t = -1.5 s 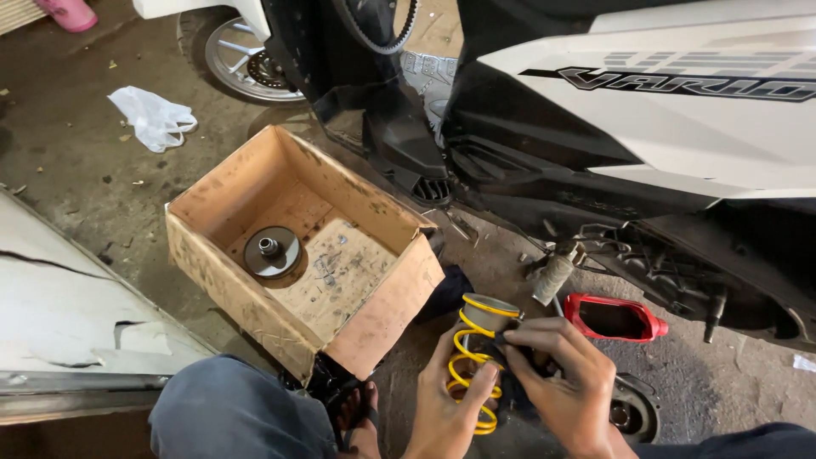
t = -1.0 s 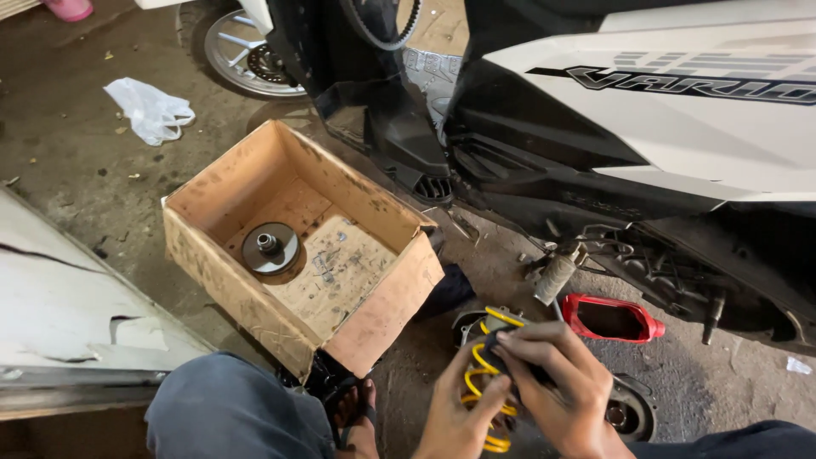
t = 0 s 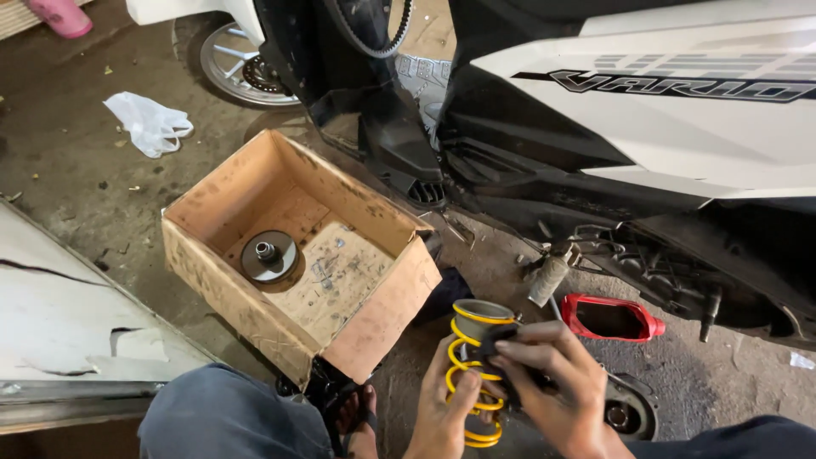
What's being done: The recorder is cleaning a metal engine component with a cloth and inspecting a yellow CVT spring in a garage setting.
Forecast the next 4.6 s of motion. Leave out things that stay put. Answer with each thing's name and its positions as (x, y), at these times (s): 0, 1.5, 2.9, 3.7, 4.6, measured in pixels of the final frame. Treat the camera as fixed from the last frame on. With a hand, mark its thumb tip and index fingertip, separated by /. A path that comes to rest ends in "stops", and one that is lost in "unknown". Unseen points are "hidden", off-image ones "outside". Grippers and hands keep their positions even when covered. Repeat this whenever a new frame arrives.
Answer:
yellow coil spring with metal collar: (478, 371) (488, 379) (473, 358) stops
dark cleaning cloth: (505, 357) (517, 378) (504, 379) (502, 377) (504, 384)
left hand: (475, 375)/(477, 339) (477, 381)/(495, 334) (456, 356)/(481, 354) (458, 349)/(476, 342) (461, 353)/(475, 338)
right hand: (500, 358)/(505, 349) (512, 368)/(518, 353) (499, 356)/(499, 341) (495, 345)/(488, 333) (499, 347)/(491, 333)

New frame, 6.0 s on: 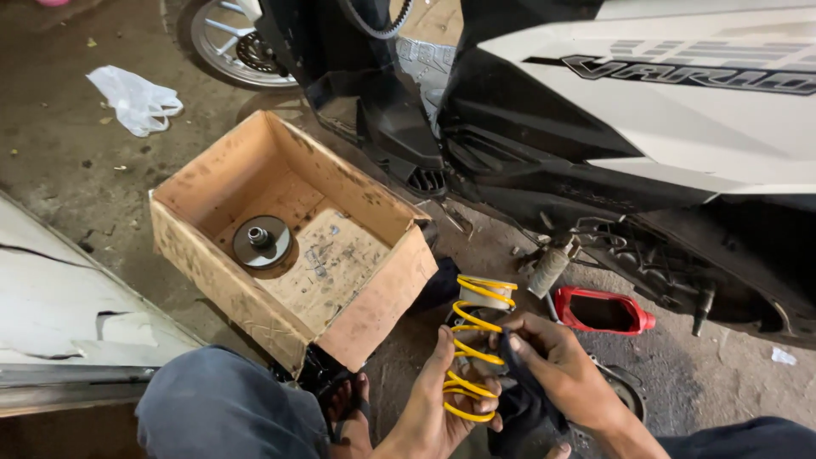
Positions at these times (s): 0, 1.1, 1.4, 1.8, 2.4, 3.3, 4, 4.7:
yellow coil spring with metal collar: (478, 347) (470, 326) (475, 331) (474, 331) (459, 324) (476, 332) (476, 342) (470, 338)
dark cleaning cloth: (523, 402) (496, 392) (498, 395) (490, 383) (481, 398) (501, 380) (501, 385) (496, 380)
left hand: (437, 332)/(488, 338) (456, 339)/(459, 312) (485, 359)/(453, 313) (472, 355)/(451, 323) (439, 337)/(433, 333) (436, 337)/(466, 340) (439, 340)/(468, 340) (469, 366)/(471, 324)
right hand: (510, 344)/(496, 339) (502, 344)/(490, 329) (507, 346)/(497, 334) (501, 350)/(489, 335) (488, 340)/(474, 328) (500, 357)/(501, 334) (505, 359)/(490, 337) (497, 360)/(489, 328)

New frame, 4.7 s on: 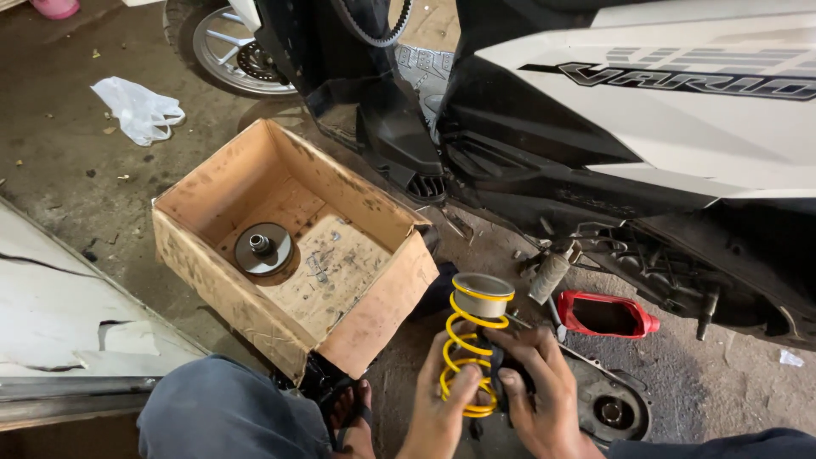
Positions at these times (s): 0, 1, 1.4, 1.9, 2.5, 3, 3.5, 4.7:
dark cleaning cloth: (500, 386) (501, 411) (504, 419) (504, 410) (506, 412) (507, 420) (499, 420) (491, 400)
left hand: (473, 372)/(474, 330) (439, 375)/(476, 348) (444, 358)/(472, 350) (444, 354)/(493, 356) (458, 357)/(476, 356) (467, 358)/(453, 367) (473, 355)/(453, 360) (465, 352)/(457, 365)
right hand: (500, 366)/(492, 334) (503, 388)/(488, 356) (502, 369)/(480, 352) (500, 366)/(476, 360) (516, 368)/(492, 349) (515, 360)/(489, 352) (504, 368)/(486, 351) (499, 368)/(485, 352)

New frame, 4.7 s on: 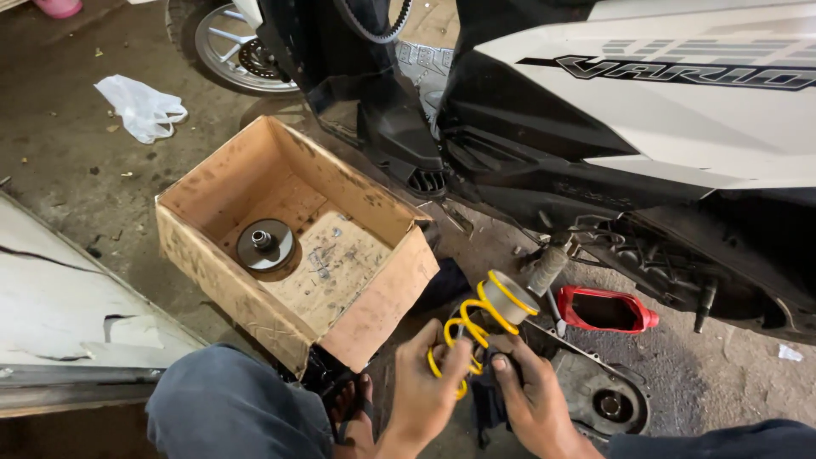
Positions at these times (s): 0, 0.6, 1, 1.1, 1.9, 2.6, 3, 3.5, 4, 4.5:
yellow coil spring with metal collar: (479, 328) (481, 321) (463, 323) (471, 327) (475, 327) (461, 336) (462, 343) (459, 350) (437, 380) (444, 388)
dark cleaning cloth: (488, 395) (500, 372) (499, 379) (498, 379) (495, 374) (502, 405) (493, 390) (477, 384) (467, 395) (483, 406)
left hand: (462, 347)/(454, 361) (484, 357)/(472, 317) (460, 348)/(464, 322) (467, 352)/(468, 323) (449, 340)/(454, 319) (452, 352)/(476, 320) (468, 360)/(469, 319) (460, 355)/(474, 324) (442, 334)/(441, 320) (452, 348)/(451, 332)
right hand: (496, 364)/(482, 348) (505, 348)/(492, 334) (498, 350)/(482, 330) (497, 351)/(482, 332) (493, 352)/(484, 337) (489, 366)/(467, 352) (495, 380)/(471, 357) (480, 395)/(465, 377) (473, 405)/(461, 392) (480, 413)/(468, 408)

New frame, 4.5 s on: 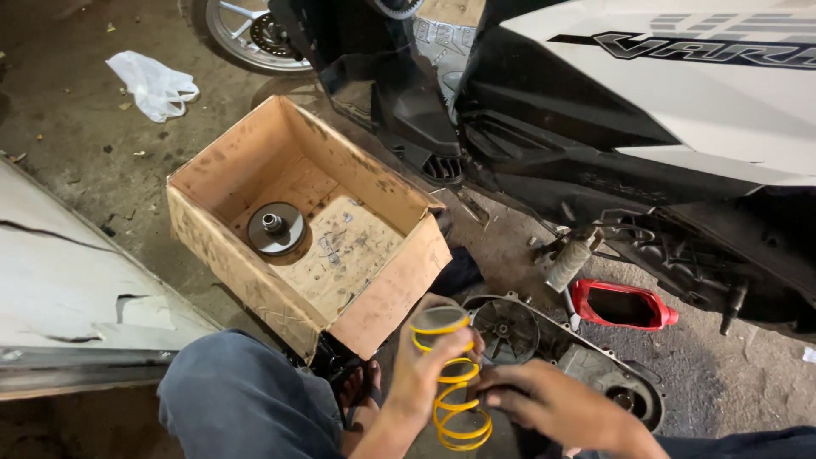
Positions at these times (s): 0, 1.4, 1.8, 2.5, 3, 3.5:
yellow coil spring with metal collar: (453, 377) (444, 357) (445, 352) (454, 367) stops
dark cleaning cloth: (491, 395) (532, 360) (549, 373) (476, 396) (472, 395) (527, 364)
left hand: (461, 337)/(461, 321) (457, 319)/(444, 304) (456, 322)/(440, 304) (456, 332)/(451, 289) (470, 325)/(457, 303) (475, 332)/(456, 309)
right hand: (488, 403)/(476, 397) (476, 398)/(461, 382) (480, 397)/(466, 389) (479, 405)/(472, 399) (472, 406)/(469, 394) (482, 415)/(464, 396)

